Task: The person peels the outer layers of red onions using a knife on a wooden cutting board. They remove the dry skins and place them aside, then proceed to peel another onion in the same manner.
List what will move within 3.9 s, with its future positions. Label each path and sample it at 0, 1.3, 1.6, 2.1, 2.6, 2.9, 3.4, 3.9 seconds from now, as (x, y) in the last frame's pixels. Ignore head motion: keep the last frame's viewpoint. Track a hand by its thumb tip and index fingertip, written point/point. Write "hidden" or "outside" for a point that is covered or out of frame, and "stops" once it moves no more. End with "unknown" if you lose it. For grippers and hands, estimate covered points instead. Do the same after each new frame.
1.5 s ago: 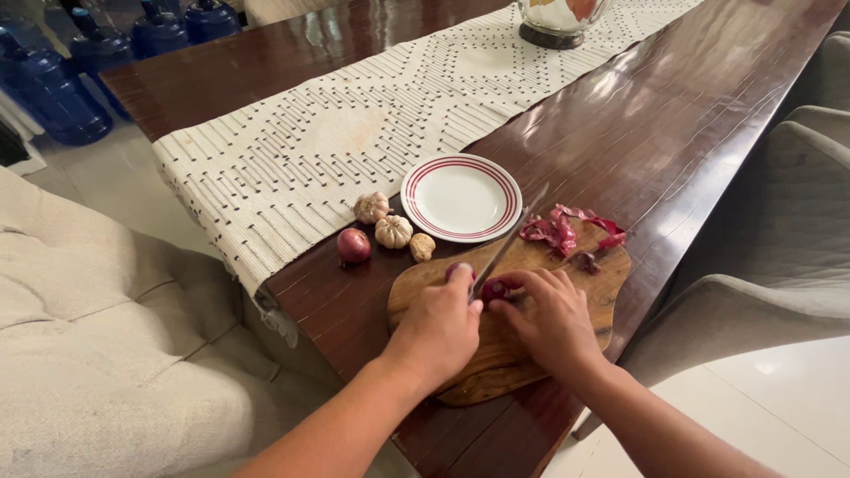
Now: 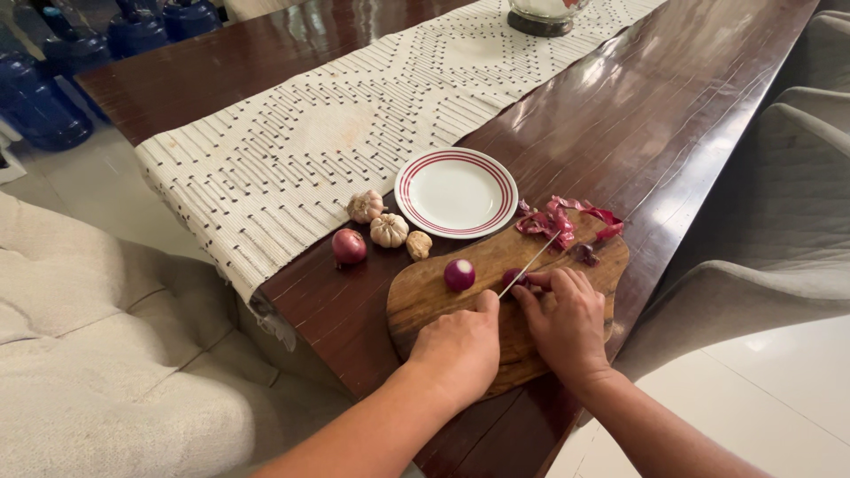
kitchen knife with black handle: (515, 280) (495, 288) (488, 264) (421, 241) (413, 246) (439, 251) (489, 279) (494, 287)
small peeled red onion (halved): (515, 280) (513, 284) (511, 287) (476, 211) (449, 212) (471, 212) stops
round peeled red onion: (460, 275) (460, 275) (460, 275) (460, 275) (460, 275) (477, 271) (509, 273) (511, 271)
left hand: (478, 334)/(480, 315) (446, 365)/(452, 324) (467, 318)/(456, 296) (429, 280)/(413, 280) (422, 286)/(409, 289) (440, 296)/(428, 286) (461, 334)/(455, 316) (444, 354)/(454, 317)
right hand: (518, 289)/(532, 282) (515, 291)/(532, 281) (497, 298)/(506, 274) (470, 222)/(469, 207) (467, 213)/(465, 194) (477, 288)/(473, 260) (515, 291)/(526, 260) (514, 282)/(532, 269)

